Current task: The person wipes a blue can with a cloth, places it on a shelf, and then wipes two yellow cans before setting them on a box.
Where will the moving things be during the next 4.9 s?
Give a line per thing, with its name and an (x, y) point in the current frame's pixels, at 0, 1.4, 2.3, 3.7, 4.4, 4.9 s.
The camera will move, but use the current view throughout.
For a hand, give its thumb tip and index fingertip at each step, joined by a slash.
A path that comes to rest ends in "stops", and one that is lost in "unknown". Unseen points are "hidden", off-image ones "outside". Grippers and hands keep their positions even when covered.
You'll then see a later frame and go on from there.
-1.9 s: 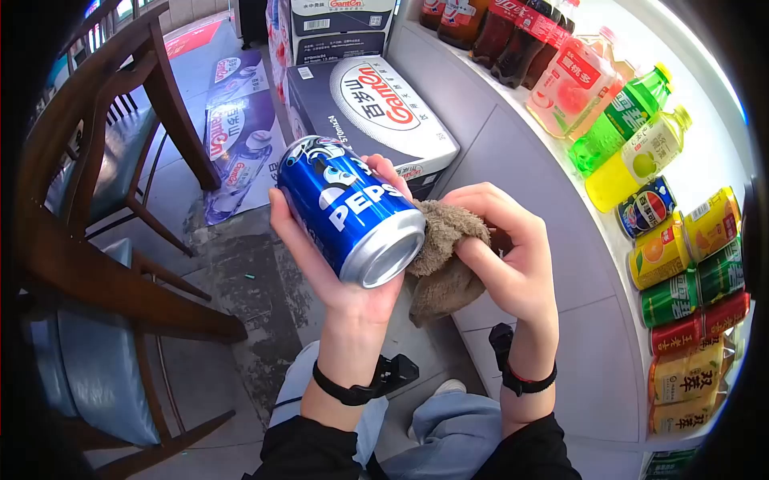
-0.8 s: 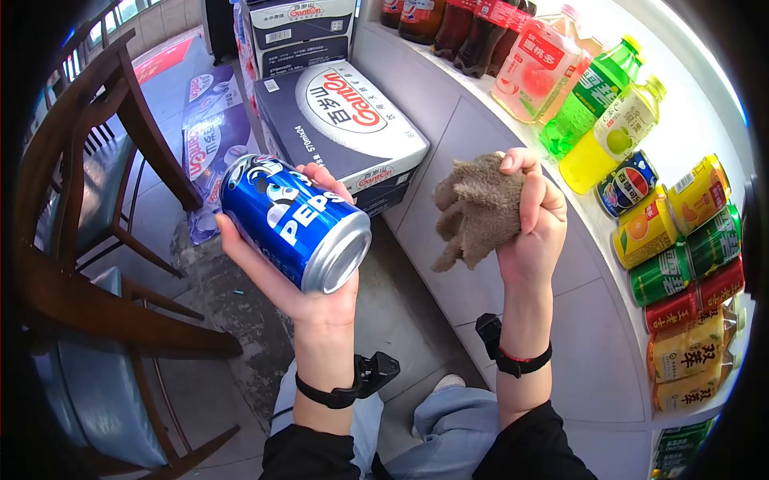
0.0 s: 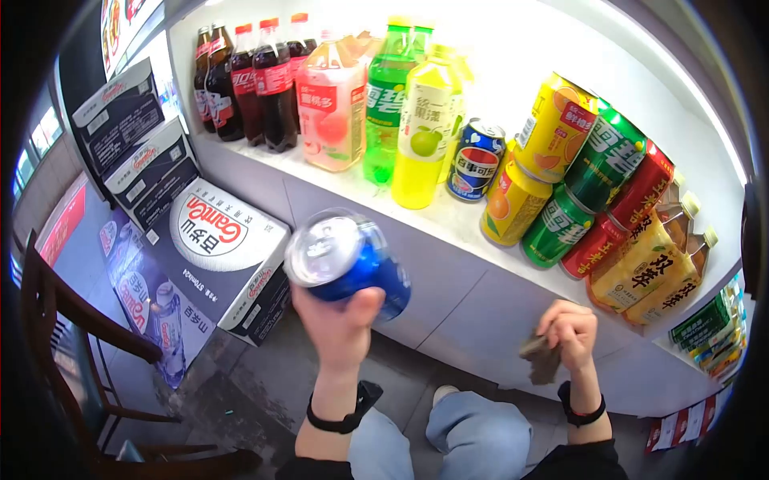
blue Pepsi can: (350, 266) (473, 184) (462, 192) (473, 185) stops
brown cloth: (541, 356) (565, 336) (565, 336) (566, 336) (569, 334) (503, 373)
yellow orange-juice can: (556, 127) (556, 127) (556, 127) (556, 127) (559, 125) (375, 158)
left hand: (374, 292)/(325, 230) (462, 223)/(438, 185) (469, 239)/(430, 190) (466, 231)/(444, 193) (571, 162)/(536, 100) (293, 138)/(373, 110)
right hand: (555, 323)/(553, 344) (577, 319)/(577, 327) (579, 321)/(579, 328) (582, 318)/(580, 327) (580, 316)/(579, 322) (488, 346)/(486, 332)

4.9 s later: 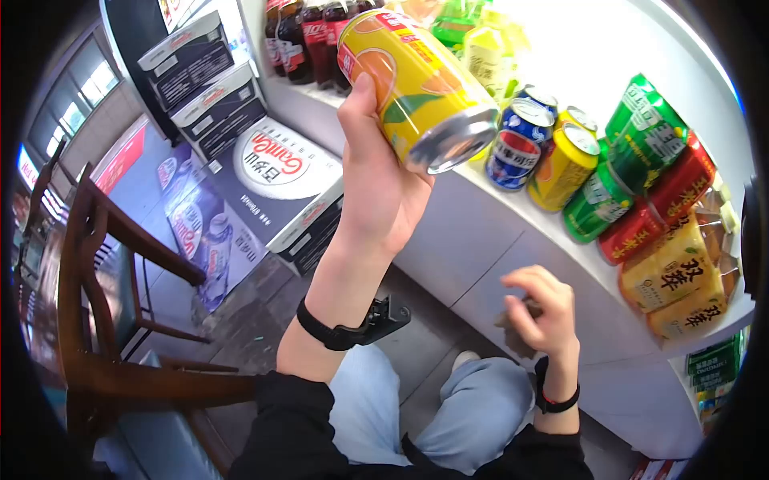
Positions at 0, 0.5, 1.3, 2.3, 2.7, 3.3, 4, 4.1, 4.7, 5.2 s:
brown cloth: (517, 330) (421, 313) (456, 320) (447, 335) (453, 336) (451, 334) (450, 333) (444, 332) stops
yellow orange-juice can: (416, 91) (372, 183) (257, 181) stops
yellow orange-juice can: (562, 168) (562, 168) (562, 168) (574, 167) (505, 213) (296, 175) (286, 166) stops
yellow orange-juice can: (574, 124) (574, 124) (574, 124) (574, 124) (574, 124) (574, 124) (574, 124) (574, 124) (574, 124) (599, 141)
left hand: (350, 69)/(418, 55) (331, 187)/(366, 158) (269, 185)/(229, 177) (573, 185)/(580, 134) (517, 252)/(498, 193) (304, 193)/(299, 156) (292, 173)/(279, 140) (298, 171)/(286, 136) (533, 205)/(536, 182) (578, 153)/(597, 123)
right hand: (509, 299)/(510, 283) (416, 255)/(410, 229) (430, 277)/(425, 266) (415, 308)/(404, 299) (409, 310)/(397, 301) (408, 314)/(401, 304) (415, 307)/(407, 299) stops

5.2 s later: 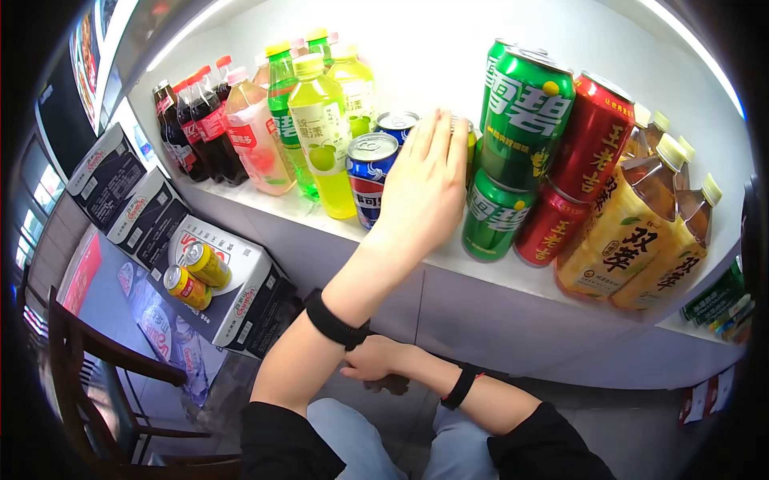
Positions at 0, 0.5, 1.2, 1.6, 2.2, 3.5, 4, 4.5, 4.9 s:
brown cloth: (387, 384) (395, 379) (404, 381) (396, 387) (356, 369) (415, 224) (440, 175) (441, 186) (418, 215)
yellow orange-juice can: (464, 146) (455, 157) (278, 285) (230, 248) (225, 240) stops
left hand: (449, 169)/(458, 126) (455, 178)/(460, 132) (280, 308)/(254, 263) (233, 255)/(219, 228) (248, 279)/(245, 250) (231, 320)/(223, 300) stops
right hand: (352, 374)/(345, 367) (356, 367)/(347, 360) (363, 370)/(357, 364) (354, 376)/(350, 369) (354, 376)/(331, 351) (421, 235)/(428, 228) (444, 180)/(449, 175) (440, 184)/(446, 176) (438, 220)/(438, 226)

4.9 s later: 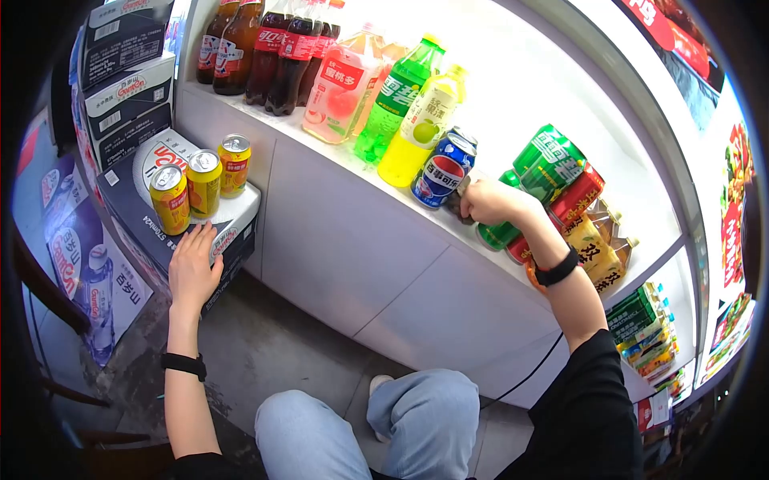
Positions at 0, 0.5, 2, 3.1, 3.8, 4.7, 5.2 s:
brown cloth: (459, 204) (430, 232) (314, 260) (369, 271) (428, 257) (364, 312) (375, 308)
yellow orange-juice can: (169, 199) (169, 199) (171, 196) (362, 309) (361, 312) (312, 290) (323, 295)
left hand: (215, 256)/(211, 229) (216, 257)/(213, 230) (189, 213)/(140, 191) (384, 324)/(351, 291) (386, 337)/(344, 292) (317, 295)/(324, 281) (353, 315)/(333, 285)
right hand: (477, 211)/(468, 217) (461, 246)/(461, 245) (351, 246)/(349, 239) (393, 268)/(376, 246) (445, 248)/(450, 228) (374, 331)/(355, 310) (366, 307)/(352, 268)

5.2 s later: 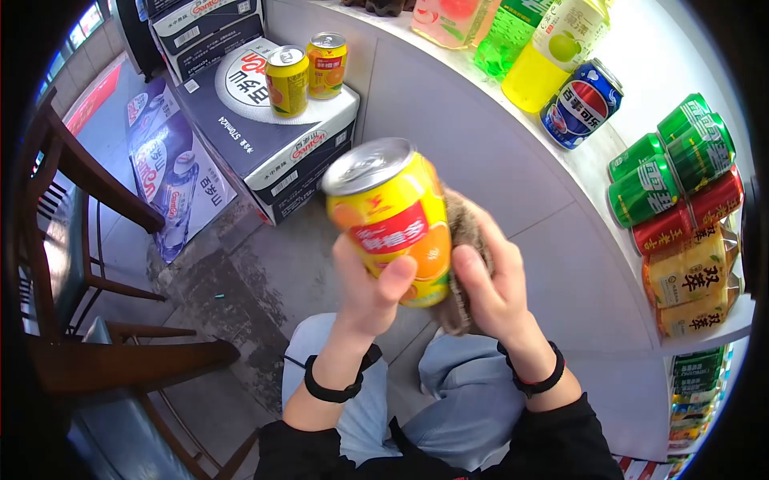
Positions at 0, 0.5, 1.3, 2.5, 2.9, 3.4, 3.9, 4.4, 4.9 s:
brown cloth: (463, 258) (454, 269) (469, 261) (444, 271) (432, 249) (447, 304) (452, 256) (464, 235) (422, 310)
yellow orange-juice can: (392, 222) (400, 198) (403, 251) (379, 225) (386, 242) (378, 285) (400, 237) (434, 265) (356, 249)
left hand: (424, 261)/(413, 211) (407, 231)/(333, 161) (447, 278)/(372, 202) (394, 228)/(340, 174) (420, 257)/(383, 215) (412, 335)/(333, 234) (457, 278)/(365, 192) (466, 300)/(401, 232) (271, 260)/(322, 203)
right hand: (451, 252)/(445, 194) (468, 221)/(447, 189) (452, 262)/(437, 197) (437, 227)/(427, 191) (429, 302)/(410, 213) (433, 226)/(388, 220) (459, 209)/(430, 192) (512, 224)/(458, 189) (421, 226)/(382, 234)

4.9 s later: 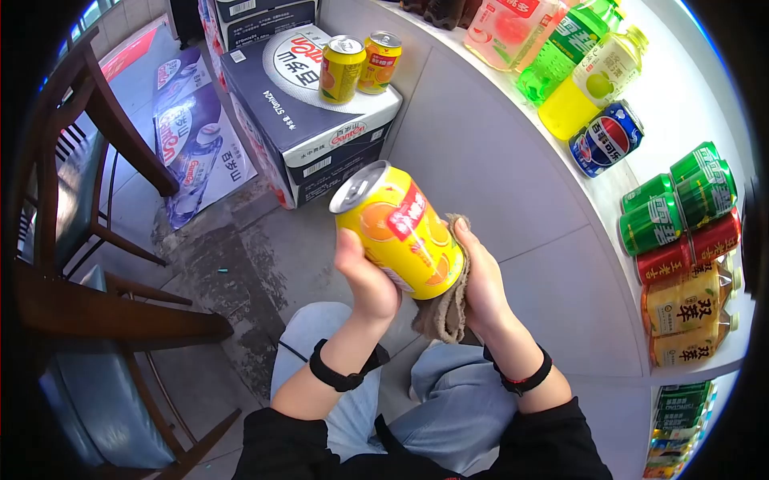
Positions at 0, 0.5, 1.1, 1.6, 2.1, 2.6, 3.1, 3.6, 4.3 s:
brown cloth: (447, 300) (458, 308) (482, 247) (484, 274) (491, 269) (473, 248) (448, 307) (509, 304) (582, 295)
yellow orange-juice can: (399, 230) (465, 235) (392, 212) (436, 250) (456, 257) (415, 245) (387, 248) (491, 269) (621, 206)
left hand: (318, 226)/(370, 184) (492, 279)/(431, 186) (367, 197)/(375, 172) (480, 291)/(388, 203) (475, 302)/(402, 188) (435, 277)/(395, 202) (302, 231)/(378, 188) (505, 340)/(470, 213) (618, 254)/(625, 170)
right hand: (459, 220)/(419, 224) (462, 226)/(448, 213) (506, 227)/(490, 192) (487, 224)/(464, 183) (491, 211)/(466, 191) (463, 296)/(480, 237) (445, 226)/(412, 227) (467, 229)/(452, 227) (582, 248)/(608, 207)

